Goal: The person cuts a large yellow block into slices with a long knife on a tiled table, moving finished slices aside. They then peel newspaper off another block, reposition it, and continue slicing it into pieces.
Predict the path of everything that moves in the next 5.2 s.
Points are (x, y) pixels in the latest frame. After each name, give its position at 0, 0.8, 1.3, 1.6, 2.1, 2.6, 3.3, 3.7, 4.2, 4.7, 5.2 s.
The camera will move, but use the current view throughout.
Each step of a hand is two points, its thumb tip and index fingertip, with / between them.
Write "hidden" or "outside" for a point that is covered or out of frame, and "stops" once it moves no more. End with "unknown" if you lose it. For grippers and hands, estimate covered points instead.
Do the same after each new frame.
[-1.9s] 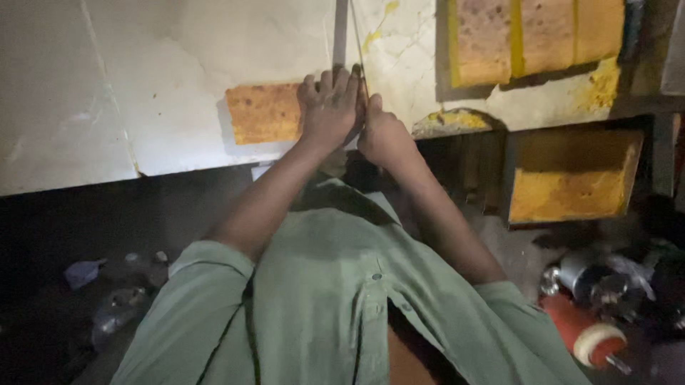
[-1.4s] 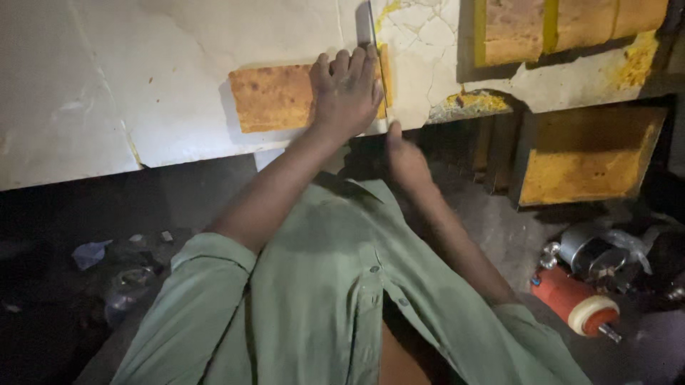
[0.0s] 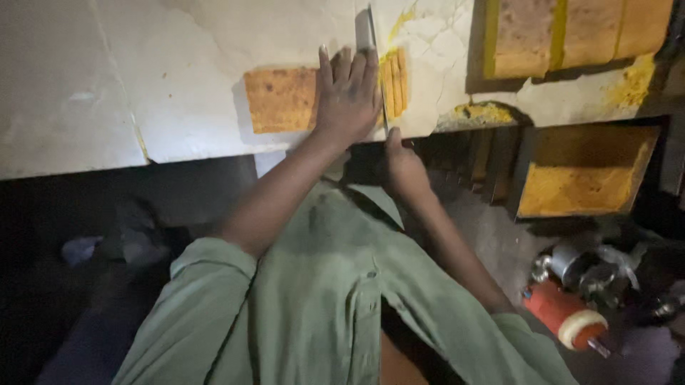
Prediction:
long knife: (381, 91) (374, 44) (374, 97) (366, 71) (364, 49) (365, 93) (357, 59) (366, 135) (359, 117) (336, 52) (340, 52)
left hand: (376, 92)/(367, 50) (368, 85)/(358, 42) (367, 91)/(356, 48) (361, 86)/(351, 43) (356, 85)/(346, 41) (357, 91)/(346, 47) (348, 82)/(334, 39) (345, 91)/(332, 49) (343, 89)/(328, 47) (334, 83)/(322, 40) (331, 87)/(318, 43)
right hand: (388, 162)/(400, 130) (370, 139)/(387, 102) (381, 168)/(390, 132) (366, 146)/(380, 124) (365, 137)/(381, 104) (373, 170)/(384, 134) (363, 147)/(374, 107) (360, 217)/(374, 183) (362, 179)/(368, 169) (339, 139)/(355, 103) (346, 142)/(352, 103)

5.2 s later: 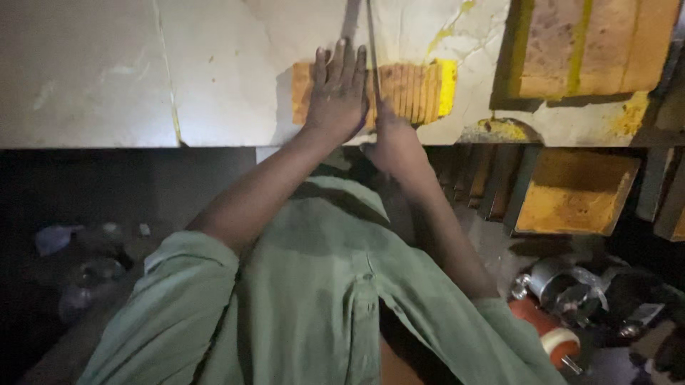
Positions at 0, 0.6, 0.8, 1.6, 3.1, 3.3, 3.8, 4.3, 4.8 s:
long knife: (375, 59) (371, 66) (367, 85) (369, 140) (347, 84) (339, 39) (346, 75) (346, 116) (345, 142)
left hand: (365, 91)/(360, 47) (358, 88)/(355, 46) (360, 91)/(353, 49) (353, 95)/(347, 53) (339, 86)/(333, 44) (337, 85)/(329, 41) (334, 87)/(325, 42) (332, 93)/(323, 49) (328, 92)/(322, 51)
right hand: (369, 145)/(379, 109) (360, 150)/(379, 109) (365, 163)/(376, 136) (364, 203)/(378, 188) (347, 164)/(360, 132) (338, 138)/(351, 102) (342, 158)/(362, 121) (356, 167)/(357, 181) (331, 199)/(349, 185)

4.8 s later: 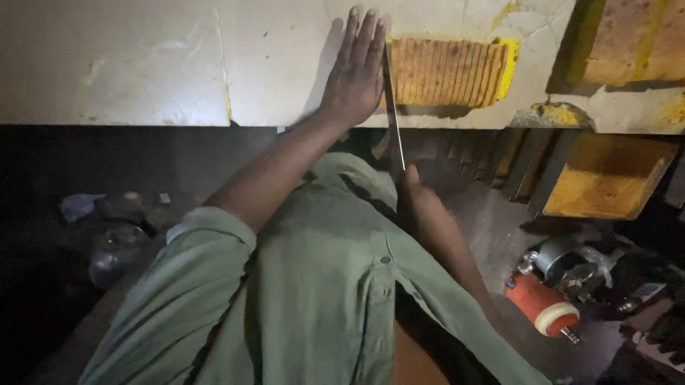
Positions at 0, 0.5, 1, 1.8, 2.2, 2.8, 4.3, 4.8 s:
long knife: (395, 123) (382, 49) (381, 29) (372, 57) (370, 58) (360, 51) outside outside
yellow block with brown crust: (441, 73) (438, 70) (439, 70) (436, 68) (435, 69) (434, 71) (431, 69) (400, 58)
thin yellow end slice: hidden hidden hidden hidden hidden (355, 57) outside outside
left hand: (377, 67)/(379, 23) (374, 60)/(370, 15) (368, 61)/(369, 15) (364, 62)/(361, 16) (364, 63)/(359, 16) (352, 64)/(347, 18) outside (341, 112)/(320, 61)
right hand: (380, 181)/(394, 167) (375, 130)/(395, 96) (365, 115)/(382, 76) (366, 144)/(377, 112) (366, 142)/(378, 108) (348, 128)/(366, 97) (503, 92)/(520, 70) (471, 86)/(482, 65)

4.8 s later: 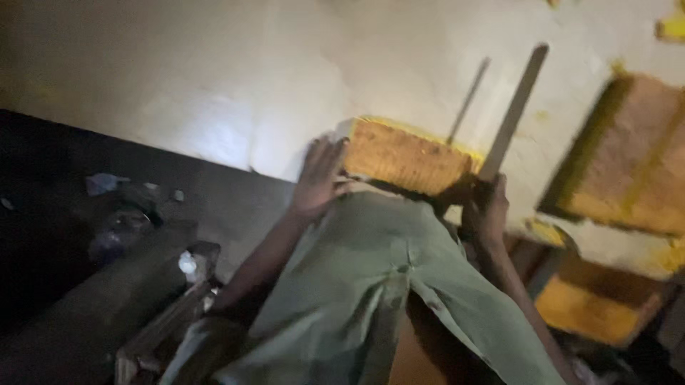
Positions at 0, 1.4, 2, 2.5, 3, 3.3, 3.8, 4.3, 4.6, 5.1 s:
long knife: (512, 120) (554, 150) (581, 237) (622, 211) (565, 148) (500, 183) (462, 189) (457, 222) (449, 194) (480, 227)
yellow block with brown crust: (409, 158) outside stops
yellow block with brown crust: (605, 148) (605, 148) (605, 148) (610, 157) (444, 164) (431, 173) (409, 178) (407, 182) (404, 177) (403, 176)
left hand: (352, 183)/(343, 140) (353, 183)/(340, 153) (500, 214)/(530, 208) (645, 92)/(669, 78) (409, 139)/(406, 105) (439, 208)/(462, 155) (449, 206)/(473, 161) (463, 194)/(483, 164) (458, 190)/(477, 157) (466, 185)/(481, 170)
right hand: (468, 192)/(482, 178) (539, 198)/(550, 192) (521, 265)/(538, 264) (550, 246)/(566, 244) (517, 215)/(522, 204) (472, 237)/(475, 232) (438, 242)/(457, 222) (441, 269)/(453, 253) (425, 253)/(439, 242) (442, 271)/(458, 266)

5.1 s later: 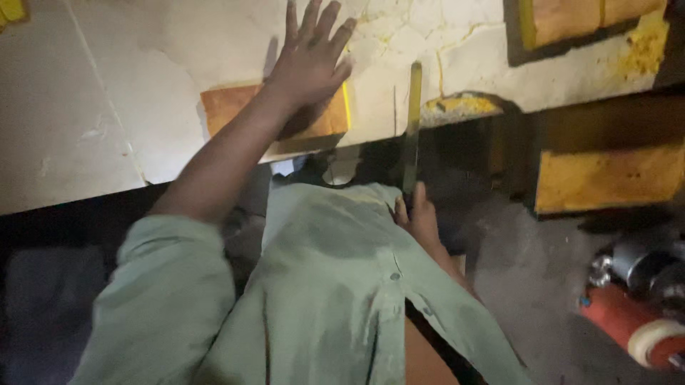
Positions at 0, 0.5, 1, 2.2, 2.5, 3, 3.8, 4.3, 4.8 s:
long knife: (413, 134) (397, 100) (324, 46) (328, 144) (445, 61) (367, 104) (349, 62) (373, 144) (344, 64)
yellow block with brown crust: (276, 113) (281, 64) (273, 51) (229, 47) (226, 45) (282, 109) stops
left hand: (346, 92)/(352, 69) outside (279, 99)/(259, 57) (280, 79)/(267, 53) (281, 59)/outside (327, 137)/(320, 65) (345, 94)/(334, 62) (349, 98)/(338, 66) (344, 91)/(328, 54)
right hand: (398, 197)/(411, 184) (393, 180)/(404, 164) (334, 125)/(346, 95) (370, 200)/(368, 182) (441, 139)/(452, 116) (387, 177)/(388, 159) (361, 128)/(368, 105) (386, 204)/(391, 180) (353, 136)/(362, 106)

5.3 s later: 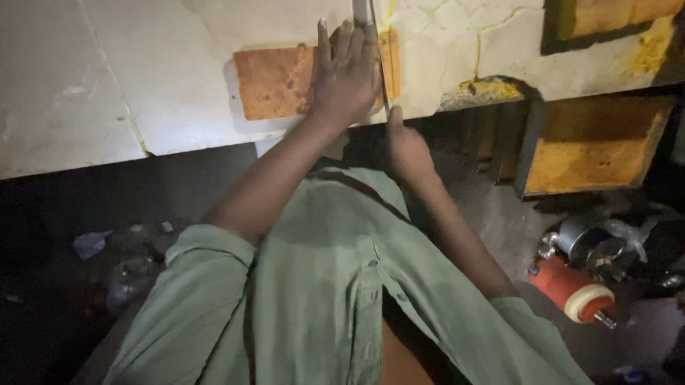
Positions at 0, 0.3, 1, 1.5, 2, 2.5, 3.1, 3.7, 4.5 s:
long knife: (382, 70) (375, 52) (373, 58) (369, 33) (368, 85) (377, 112) (368, 105) (350, 79) (363, 117)
left hand: (376, 68)/(367, 24) (370, 66)/(360, 19) (364, 65)/(353, 20) (360, 65)/(349, 17) (359, 68)/(345, 21) (353, 71)/(341, 23) (347, 68)/(334, 22) (343, 66)/(329, 20) (340, 67)/(324, 24)
right hand: (388, 147)/(399, 116) (376, 143)/(391, 98) (380, 143)/(394, 108) (374, 123)/(384, 90) (377, 166)/(388, 132) (377, 188)/(389, 139) (374, 174)/(382, 134) (342, 167)/(355, 123) (369, 162)/(370, 155)

